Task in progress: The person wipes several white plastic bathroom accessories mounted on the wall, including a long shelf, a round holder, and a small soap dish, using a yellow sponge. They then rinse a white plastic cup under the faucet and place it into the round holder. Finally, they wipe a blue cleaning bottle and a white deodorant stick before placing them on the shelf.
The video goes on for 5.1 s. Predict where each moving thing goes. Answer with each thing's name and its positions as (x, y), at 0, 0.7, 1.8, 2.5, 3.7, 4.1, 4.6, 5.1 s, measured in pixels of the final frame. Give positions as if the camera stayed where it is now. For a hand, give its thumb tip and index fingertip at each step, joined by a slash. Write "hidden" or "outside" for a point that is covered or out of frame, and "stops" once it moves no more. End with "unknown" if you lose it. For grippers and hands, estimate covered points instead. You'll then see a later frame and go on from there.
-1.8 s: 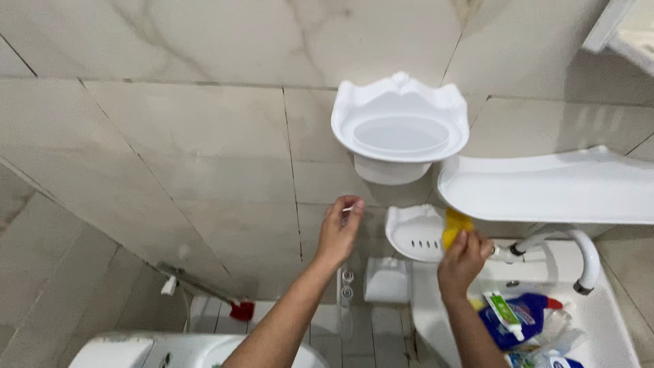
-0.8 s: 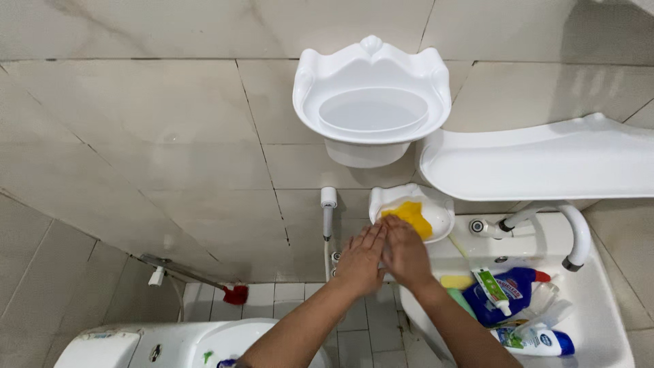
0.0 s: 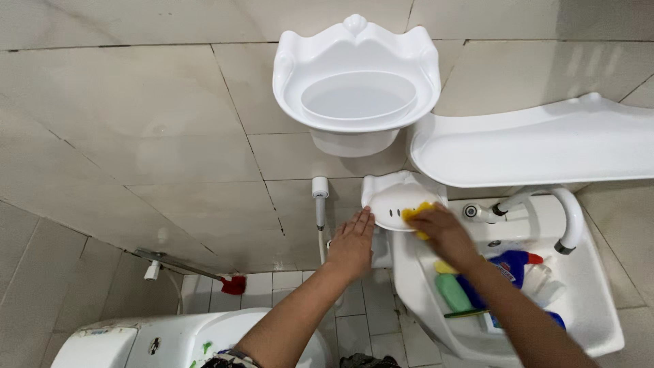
yellow sponge cloth: (418, 217) (396, 185) (399, 181) (365, 179) (449, 206) (451, 206) (382, 241) (611, 138)
left hand: (366, 253)/(371, 214) (365, 250)/(366, 207) (370, 251)/(371, 206) (352, 250)/(342, 207) (376, 263)/(374, 213) (363, 262)/(374, 215) (350, 255)/(371, 216) (446, 206)/(410, 151)
right hand: (421, 232)/(409, 219) (399, 198)/(393, 181) (407, 199)/(397, 178) (361, 216)/(361, 206) (449, 212)/(439, 208) (458, 210)/(449, 200) (397, 234)/(385, 225) (597, 161)/(601, 146)

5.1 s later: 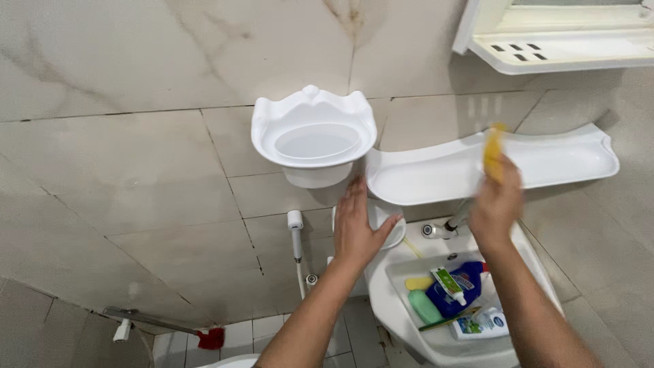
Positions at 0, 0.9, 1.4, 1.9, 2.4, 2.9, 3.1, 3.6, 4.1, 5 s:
yellow sponge cloth: (494, 153) (455, 194) (379, 197) (449, 185) (498, 173) (567, 178) (528, 175) (375, 187) (487, 223) hidden
left hand: (395, 217)/(361, 178) (384, 210)/(364, 176) (375, 212)/(367, 174) (419, 211)/(375, 167) (441, 212)/(397, 168) (443, 214)/(397, 171) (436, 212)/(399, 174) (370, 216)/(372, 186) (415, 237)/(427, 216) (536, 266)/(554, 254)
right hand: (488, 169)/(490, 159) (469, 208)/(463, 198) (387, 212)/(385, 202) (458, 188)/(458, 195) (505, 172)/(501, 169) (573, 169)/(581, 173) (521, 176)/(538, 170) (375, 191)/(382, 192) (479, 211)/(480, 198) (575, 232)/(569, 257)

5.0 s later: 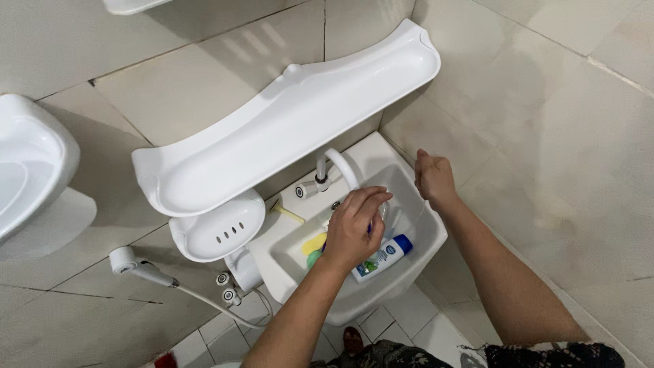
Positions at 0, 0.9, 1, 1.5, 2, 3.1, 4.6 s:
yellow sponge cloth: hidden hidden hidden (377, 216) (472, 190) (374, 166) (424, 114)
blue toilet cleaner bottle with red cap: hidden (362, 234) (361, 236) (365, 243) (424, 218) (383, 141) (402, 151)
green and white toothpaste tube: (340, 240) (340, 240) (343, 231) (343, 233) hidden (350, 273) (350, 273)
left hand: (377, 213)/(388, 195) (350, 258)/(337, 233) (349, 257)/(339, 232) (354, 254)/(332, 226) (416, 250)/(427, 232) (343, 161)/(400, 150) (420, 237)/(406, 140)
right hand: (422, 148)/(421, 176) (357, 222)/(370, 220) (355, 224)/(368, 225) (363, 224)/(371, 224) (442, 199)/(441, 183) (371, 206)/(357, 157) (413, 158)/(440, 88)

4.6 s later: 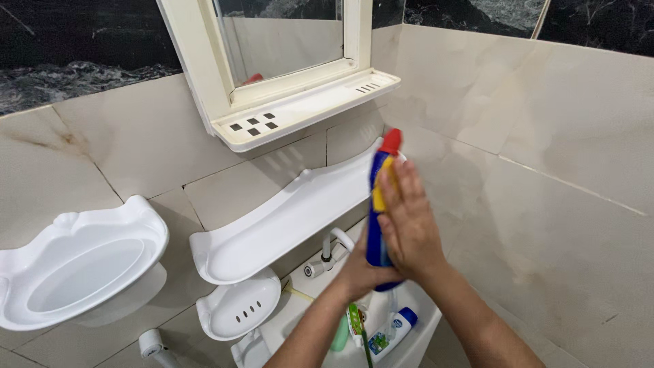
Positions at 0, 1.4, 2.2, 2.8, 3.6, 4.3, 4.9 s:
yellow sponge cloth: (382, 186) (404, 234) (442, 230) (412, 208) (452, 227) (429, 189) (445, 196)
blue toilet cleaner bottle with red cap: (381, 217) (371, 255) (376, 212) (374, 204) (391, 202) (389, 213) (420, 223)
left hand: (402, 276)/(382, 209) (364, 234)/(374, 196) (363, 193)/(340, 169) (402, 209)/(384, 183) (388, 188)/(357, 145) (391, 259)/(409, 222) (427, 280)/(412, 199)
right hand: (382, 213)/(387, 172) (379, 270)/(363, 242) (423, 246)/(440, 220) (396, 239)/(421, 194) (407, 258)/(428, 207) (421, 226)/(436, 171) (447, 204)/(423, 189)

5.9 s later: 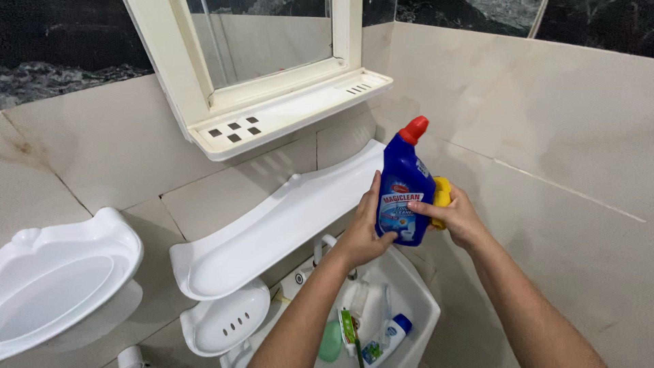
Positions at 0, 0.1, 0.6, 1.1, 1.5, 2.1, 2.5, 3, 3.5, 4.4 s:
yellow sponge cloth: (441, 200) (442, 186) (416, 142) (411, 148) (423, 179) (418, 289) (421, 296) (417, 295) (393, 265) (446, 201)
blue toilet cleaner bottle with red cap: (405, 191) (407, 173) (388, 133) (382, 138) stops
white shampoo bottle with blue cap: (385, 340) (385, 340) (385, 340) (385, 340) (385, 340) (386, 330) (386, 336) (386, 336) (400, 263) (421, 256)
left hand: (398, 237)/(376, 170) (385, 216)/(375, 158) (343, 211)/(336, 173) (344, 213)/(336, 174) (377, 231)/(385, 216) (384, 359)/(368, 317) (387, 363)/(368, 332) (389, 354)/(382, 352) (403, 303)/(400, 290) (425, 308)/(417, 272)
right hand: (413, 205)/(419, 189) (415, 188)/(421, 172) (396, 142)/(401, 129) (393, 152)/(394, 139) (414, 185)/(411, 163) (414, 290)/(413, 279) (415, 292)/(418, 283) (414, 288)/(418, 285) (388, 279)/(389, 250) (456, 179)/(436, 190)

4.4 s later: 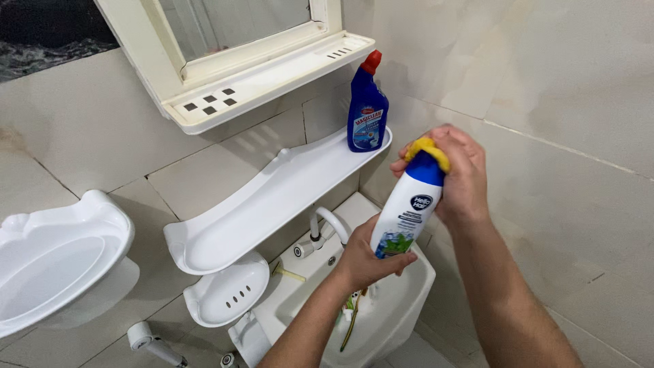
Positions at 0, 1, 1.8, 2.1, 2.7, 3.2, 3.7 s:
yellow sponge cloth: (427, 152) (396, 196) (382, 215) (374, 235) (388, 206) (422, 185) (425, 187)
white shampoo bottle with blue cap: (407, 208) (388, 184) (356, 199) (333, 199) (338, 156) (343, 128) (343, 124)
left hand: (414, 256)/(407, 226) (403, 244)/(398, 230) (376, 189)/(378, 178) (356, 188)/(362, 176) (357, 172)/(349, 151) (355, 141)/(349, 126) (353, 143)/(343, 120)
right hand: (436, 130)/(418, 143) (410, 167)/(403, 145) (357, 235)/(356, 216) (349, 258)/(342, 238) (370, 201)/(368, 214) (414, 168)/(398, 174) (414, 173)/(405, 178)

